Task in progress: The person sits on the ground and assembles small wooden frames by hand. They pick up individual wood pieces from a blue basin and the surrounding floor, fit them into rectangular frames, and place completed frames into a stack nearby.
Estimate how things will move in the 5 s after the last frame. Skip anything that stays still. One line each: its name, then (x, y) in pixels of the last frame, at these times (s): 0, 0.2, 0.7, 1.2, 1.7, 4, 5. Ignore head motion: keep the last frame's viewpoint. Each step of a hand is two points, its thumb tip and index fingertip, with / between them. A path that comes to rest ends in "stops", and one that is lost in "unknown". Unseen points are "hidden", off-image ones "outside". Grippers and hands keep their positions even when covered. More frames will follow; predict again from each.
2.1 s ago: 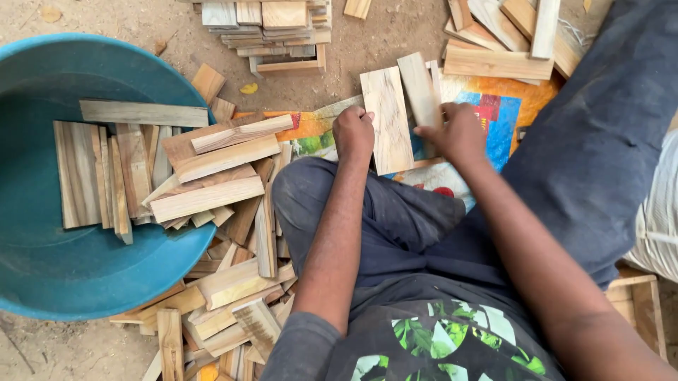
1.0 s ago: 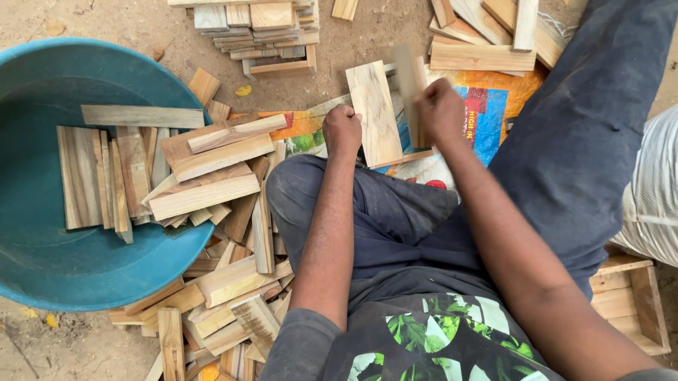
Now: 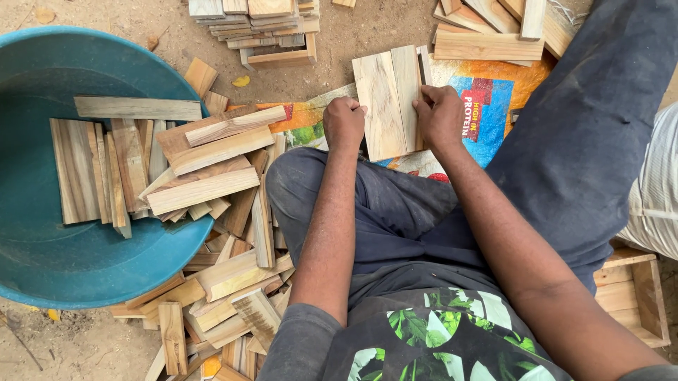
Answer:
wide pale plank with dark grain: (379, 107) (378, 106) (376, 110) (378, 112) (380, 100) (386, 110) (377, 91)
grey-beige plank: (409, 98) (408, 96) (487, 97) (479, 83) stops
narrow whitish slat: (533, 18) (533, 18) (533, 18) (522, 0) (429, 82) (409, 83) (409, 83)
tan slat: hidden hidden hidden hidden hidden (484, 3) (424, 79)
right hand: (414, 102)/(425, 90) (409, 107)/(423, 94) (496, 90)/(507, 80) outside/(518, 3) (433, 113)/(442, 91) outside (429, 97)/(436, 93)

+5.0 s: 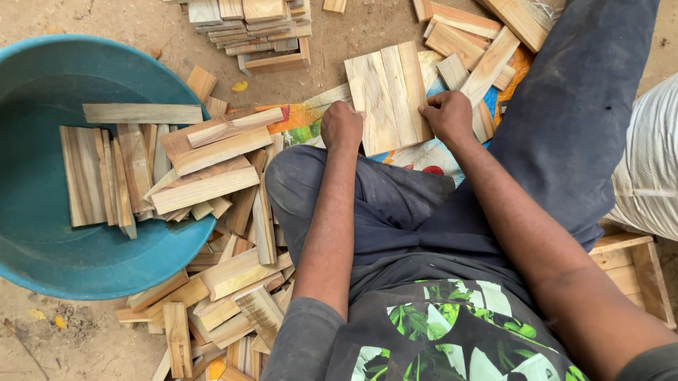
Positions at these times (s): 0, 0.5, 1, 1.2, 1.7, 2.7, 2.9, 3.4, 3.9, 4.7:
wide pale plank with dark grain: (372, 104) (371, 102) (370, 99) (370, 100) (371, 100) (321, 70) (323, 61) outside outside outside
narrow whitish slat: (398, 96) (398, 96) (398, 96) (398, 96) (398, 96) (417, 67) (419, 72) (381, 30) outside outside
tan slat: (416, 91) (415, 90) (418, 69) (417, 64) (426, 72) (436, 32) (452, 31) outside outside outside
left hand: (364, 114)/(354, 117) (363, 112)/(350, 115) (362, 109)/(348, 112) (364, 110)/(349, 112) (366, 112)/(352, 115) (326, 83)/(351, 87) (306, 77)/(310, 69) outside outside outside
right hand: (422, 108)/(428, 104) (419, 106)/(428, 106) (421, 97)/(436, 92) (427, 100)/(439, 85) (431, 87)/(428, 86) (439, 71)/(401, 77) (420, 86)/(421, 73) (393, 48)/(397, 39) outside outside

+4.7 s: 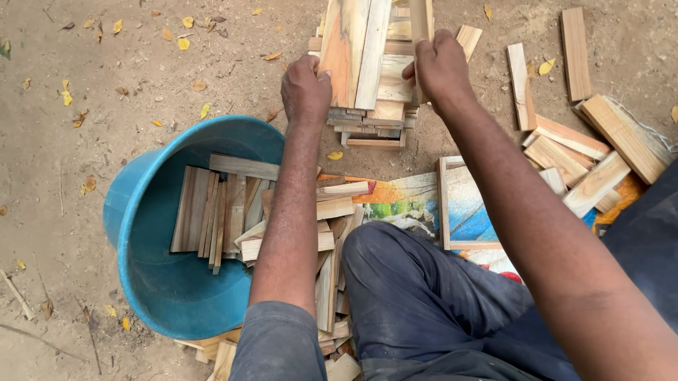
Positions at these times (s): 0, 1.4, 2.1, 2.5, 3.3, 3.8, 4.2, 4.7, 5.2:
grey plank: hidden hidden hidden (213, 346) (488, 271) (559, 236) (524, 218) (509, 210) (490, 193)
wide plank with brown stained edge: outside outside outside outside outside (443, 191) (426, 181) (453, 189) (445, 189)
left hand: (328, 76)/(316, 62) (265, 367)/(260, 361) (269, 314)/(273, 298) (228, 372)/(222, 361) outside/(279, 366) (422, 185)/(432, 179) (428, 166)/(464, 169) (439, 167)/(455, 168) (437, 175)/(435, 187)
right hand: (421, 43)/(420, 48) (503, 253)/(506, 234) (501, 261)/(501, 241) (470, 271)/(466, 244) (493, 242)/(464, 228) (556, 216)/(511, 200) (527, 200)/(497, 204) (490, 205)/(483, 199) (486, 191)/(499, 168)

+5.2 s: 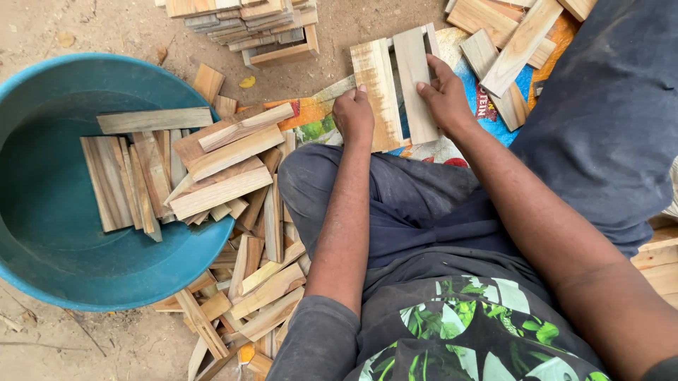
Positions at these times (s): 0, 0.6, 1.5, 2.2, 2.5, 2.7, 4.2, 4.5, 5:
narrow orange and cream slat: hidden hidden hidden outside hidden hidden (439, 69) (447, 42) (415, 77)
cream plank with tan streak: (521, 47) (521, 47) (521, 47) (527, 2) (521, 13) stops
left hand: (363, 81)/(367, 96) (369, 95)/(367, 104) (373, 94)/(369, 102) (376, 91)/(369, 100) (377, 94)/(368, 104) (378, 94)/(370, 105) (376, 99)/(367, 103) (376, 85)/(374, 95) (413, 99)/(411, 94)
right hand: (417, 85)/(428, 56) (413, 84)/(429, 54) (439, 82)/(450, 70) (494, 8)/outside unknown

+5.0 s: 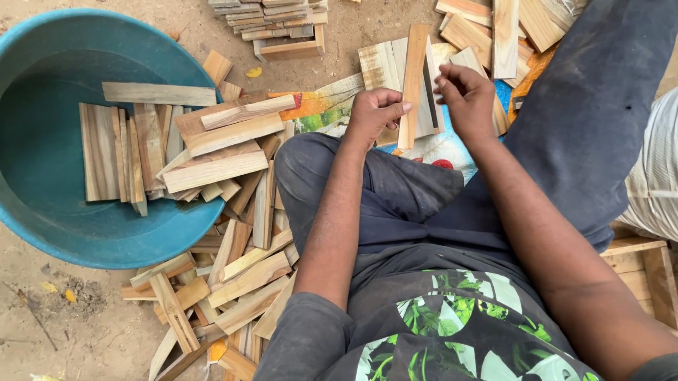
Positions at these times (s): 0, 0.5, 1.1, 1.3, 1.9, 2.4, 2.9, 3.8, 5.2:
wide plank with brown stained edge: (379, 74) (379, 74) (385, 87) (385, 87) (385, 92) (378, 80) stops
narrow orange and cream slat: (412, 87) (441, 80) (434, 86) (434, 86) (437, 78) (411, 105) (404, 101) (432, 95) (414, 93)
left hand: (409, 105)/(407, 102) (383, 97)/(377, 100) (375, 106)/(367, 109) (376, 106)/(368, 109) (374, 101)/(366, 105) (400, 97)/(405, 97) (399, 97)/(398, 95) (394, 88)/(395, 103) (385, 86)/(380, 75)
right hand: (437, 82)/(437, 69) (446, 83)/(442, 75) (434, 89)/(440, 86) (438, 89)/(441, 86) (440, 85)/(442, 81) (421, 98)/(419, 85) (415, 111)/(411, 107) (424, 104)/(427, 90) (423, 105)/(422, 93)

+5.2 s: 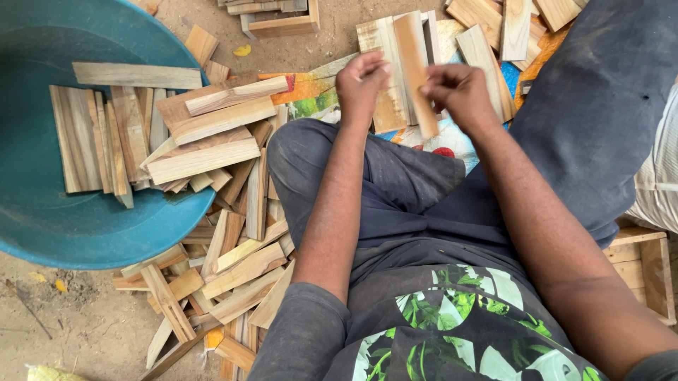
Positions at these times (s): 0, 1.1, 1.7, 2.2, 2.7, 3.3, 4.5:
wide plank with brown stained edge: (381, 69) (383, 73) (383, 74) (380, 74) outside outside outside
narrow orange and cream slat: (416, 75) (437, 66) (514, 16) (478, 25) (492, 39) outside hidden
left hand: (385, 67)/(380, 54) (375, 83)/(363, 87) (379, 76)/(367, 85) (379, 78)/(362, 81) outside outside (368, 73)/(361, 80)
right hand: (426, 88)/(424, 75) (441, 76)/(446, 73) (507, 36)/(490, 30) (483, 34)/(468, 38) (498, 34)/(488, 32) (446, 2)/outside (413, 81)/(447, 70)

